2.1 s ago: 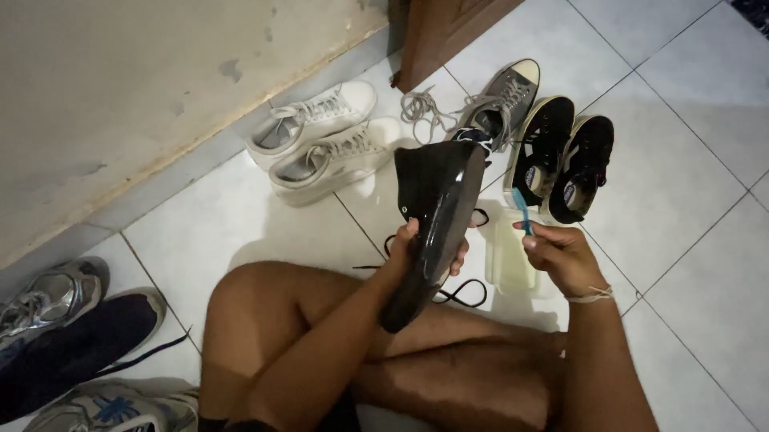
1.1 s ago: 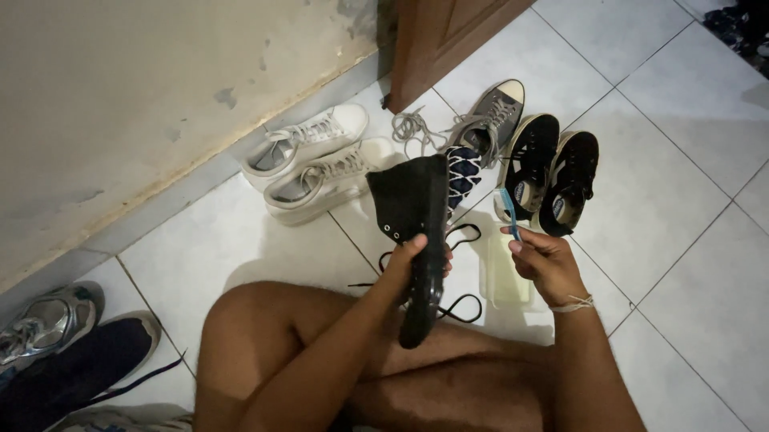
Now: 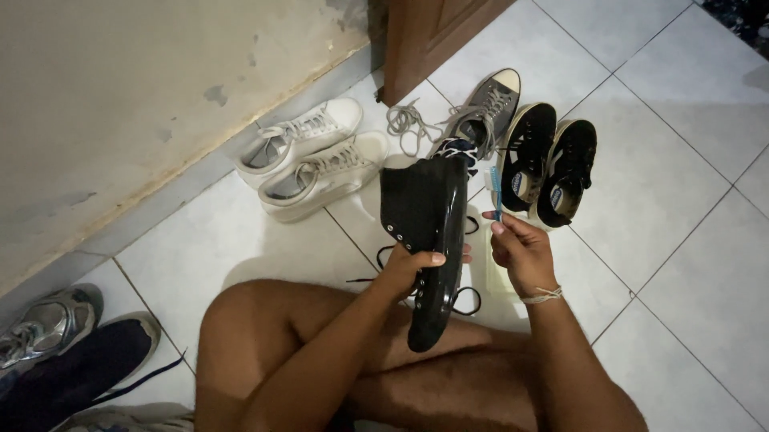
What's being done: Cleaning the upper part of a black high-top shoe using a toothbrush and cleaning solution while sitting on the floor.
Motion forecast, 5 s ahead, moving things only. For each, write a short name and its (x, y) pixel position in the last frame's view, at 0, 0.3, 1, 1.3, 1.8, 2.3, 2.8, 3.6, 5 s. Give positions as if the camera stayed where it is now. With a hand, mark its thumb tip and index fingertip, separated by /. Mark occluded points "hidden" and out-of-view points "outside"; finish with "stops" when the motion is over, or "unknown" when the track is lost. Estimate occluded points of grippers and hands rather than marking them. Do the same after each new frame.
black high-top shoe: (431, 238) (432, 236) (432, 226) (418, 227) (462, 244) (485, 232) (502, 213) (439, 210) (425, 205)
blue toothbrush: (497, 204) (497, 206) (514, 200) (516, 199) (531, 211) (557, 209) (588, 228) (559, 236) (475, 232)
left hand: (456, 259)/(458, 240) (452, 254)/(444, 223) (444, 252)/(410, 202) (447, 248)/(436, 218) (460, 279)/(463, 257) (469, 314)/(466, 278) (404, 235)/(428, 232) (415, 236)/(404, 230) (408, 232)/(385, 226)
right hand: (496, 224)/(485, 215) (492, 228)/(484, 217) (509, 220)/(498, 213) (506, 223)/(498, 214) (501, 215)/(514, 216) (526, 210)/(538, 219) (546, 212)/(565, 211) (547, 249)/(528, 239) (478, 258)/(477, 241)

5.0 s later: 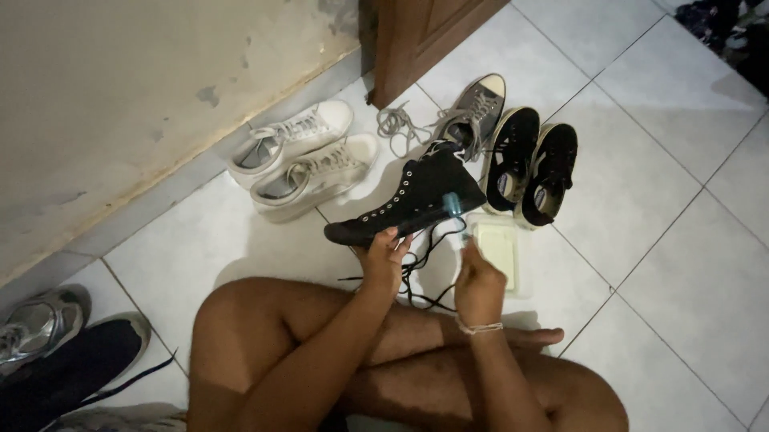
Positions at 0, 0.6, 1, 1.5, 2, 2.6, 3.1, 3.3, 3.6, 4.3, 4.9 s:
blue toothbrush: (463, 229) (447, 234) (443, 236) (431, 241) (421, 246) (430, 241) (419, 256) (434, 245) (447, 239) (445, 239) (456, 233)
left hand: (398, 230)/(376, 224) (392, 230)/(370, 226) (393, 229)/(371, 222) (405, 234)/(371, 207) (412, 236)/(363, 209) (415, 242)/(376, 208) (412, 245)/(361, 207) (422, 244)/(366, 207) (417, 246)/(362, 208) (414, 241)/(382, 208) (414, 242)/(379, 214)
right hand: (466, 255)/(465, 238) (452, 256)/(447, 245) (455, 256)/(447, 247) (439, 263)/(435, 249) (434, 268)/(423, 254) (446, 259)/(437, 255) (434, 272)/(426, 258) (448, 261)/(440, 251) (461, 261)/(452, 245) (457, 259)/(454, 249) (463, 254)/(459, 246)

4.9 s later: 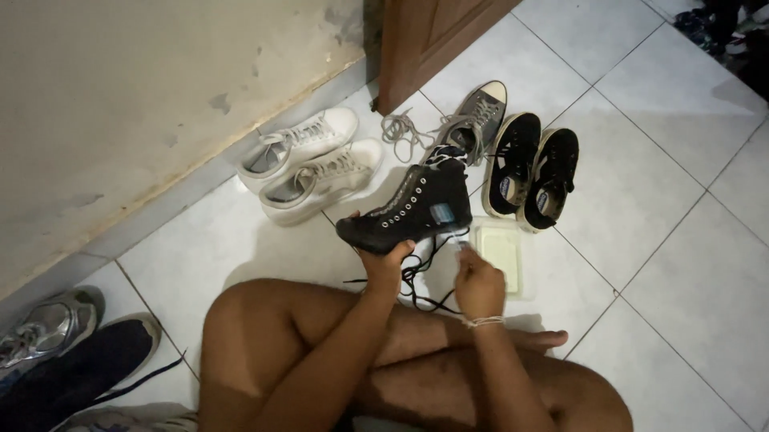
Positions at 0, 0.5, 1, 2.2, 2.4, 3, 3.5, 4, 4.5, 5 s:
blue toothbrush: (457, 238) (429, 244) (463, 238) (464, 238) (425, 249) (427, 248) (464, 239) (479, 234) (445, 241) (427, 251)
right hand: (464, 258)/(460, 250) (438, 271)/(434, 251) (469, 259)/(469, 246) (471, 265)/(469, 247) (436, 274)/(430, 257) (435, 270)/(430, 254) (475, 264)/(467, 249) (481, 260)/(483, 244) (458, 267)/(451, 249) (437, 273)/(432, 259)

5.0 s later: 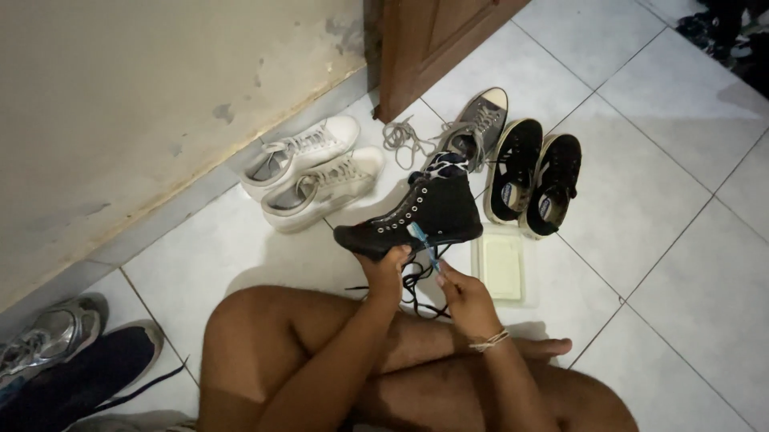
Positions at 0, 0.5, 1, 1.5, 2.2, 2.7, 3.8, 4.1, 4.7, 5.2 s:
blue toothbrush: (431, 253) (455, 248) (458, 244) (433, 252) (471, 232) (467, 233) (473, 240) (470, 239) (468, 238) (446, 240)
left hand: (414, 246)/(382, 224) (419, 248)/(389, 225) (414, 244)/(380, 229) (397, 230)/(367, 233) (390, 220)/(375, 238) (392, 221)/(380, 237) (406, 227)/(373, 228) stops
right hand: (441, 275)/(437, 261) (466, 271)/(459, 255) (466, 268)/(461, 249) (448, 281)/(440, 264) (477, 262)/(478, 239) (473, 261)/(472, 243) (469, 271)/(468, 254) (476, 268)/(477, 250) (475, 267)/(474, 248) (459, 266)/(454, 248)

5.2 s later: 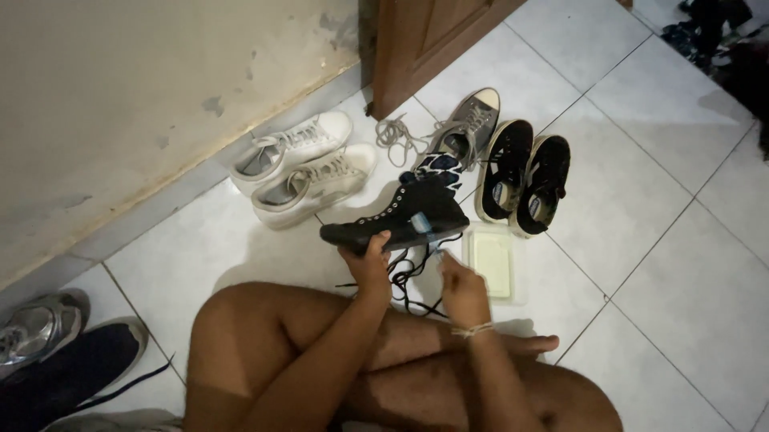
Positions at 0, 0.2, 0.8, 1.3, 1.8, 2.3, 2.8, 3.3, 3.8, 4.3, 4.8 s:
black high-top shoe: (404, 218) (403, 218) (403, 217) (403, 219) (397, 222) (428, 233) (408, 251) (414, 250) (427, 241) (447, 219) (466, 229)
blue toothbrush: (435, 244) (430, 247) (441, 243) (432, 246) (445, 249) (506, 227) (447, 267) (425, 311) (421, 271) (490, 234) (507, 244)
left hand: (392, 229)/(357, 233) (389, 229)/(354, 232) (387, 232)/(348, 232) (386, 234)/(350, 230) (392, 234)/(350, 228) (381, 236)/(389, 226) (384, 219)/(397, 232) (395, 234)/(407, 237) (401, 248)/(412, 242) (432, 271)/(429, 234) (472, 265)/(447, 229)
right hand: (447, 269)/(442, 251) (443, 267)/(435, 251) (452, 267)/(449, 250) (442, 268)/(438, 252) (458, 275)/(454, 253) (490, 242)/(499, 234) (413, 293)/(446, 276) (404, 298)/(432, 298) (406, 281)/(435, 277) (461, 246)/(481, 240) (470, 252)/(481, 248)

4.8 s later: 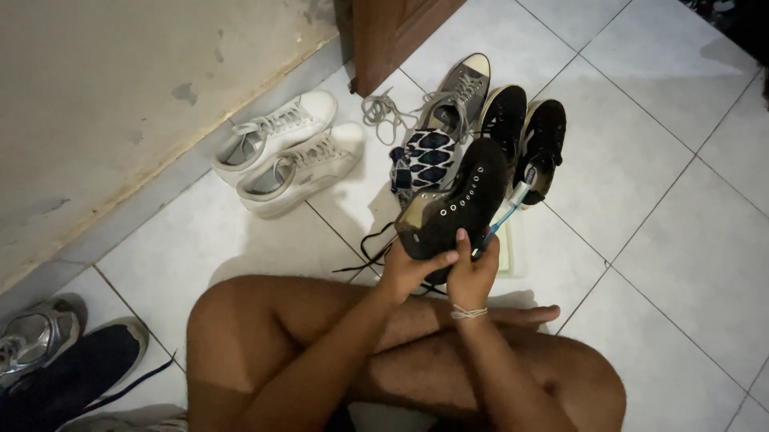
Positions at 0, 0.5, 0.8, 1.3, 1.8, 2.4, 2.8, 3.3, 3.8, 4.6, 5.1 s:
black high-top shoe: (459, 206) (425, 187) (433, 188) (429, 197) (437, 205) (423, 197) (424, 197) (427, 202) stops
blue toothbrush: (502, 220) (457, 216) (442, 256) (471, 218) (480, 221) (457, 252) (455, 246) (469, 223) (461, 238) (453, 261) (456, 248)
left hand: (466, 245)/(439, 208) (416, 208)/(402, 201) (409, 202)/(403, 207) (407, 198)/(398, 208) (406, 213)/(410, 216) (396, 208)/(405, 217) (397, 207)/(407, 214) (401, 209)/(411, 219) (405, 209)/(412, 216) (396, 207)/(404, 213) (401, 210)/(409, 215)
right hand: (465, 230)/(476, 226) (469, 233)/(465, 230) (464, 262)/(452, 257) (488, 236)/(482, 232) (494, 239)/(493, 235) (480, 263)/(471, 253) (476, 254)/(470, 246) (487, 240)/(482, 233) (478, 250)/(474, 242) (473, 268)/(468, 259) (473, 259)/(466, 251)

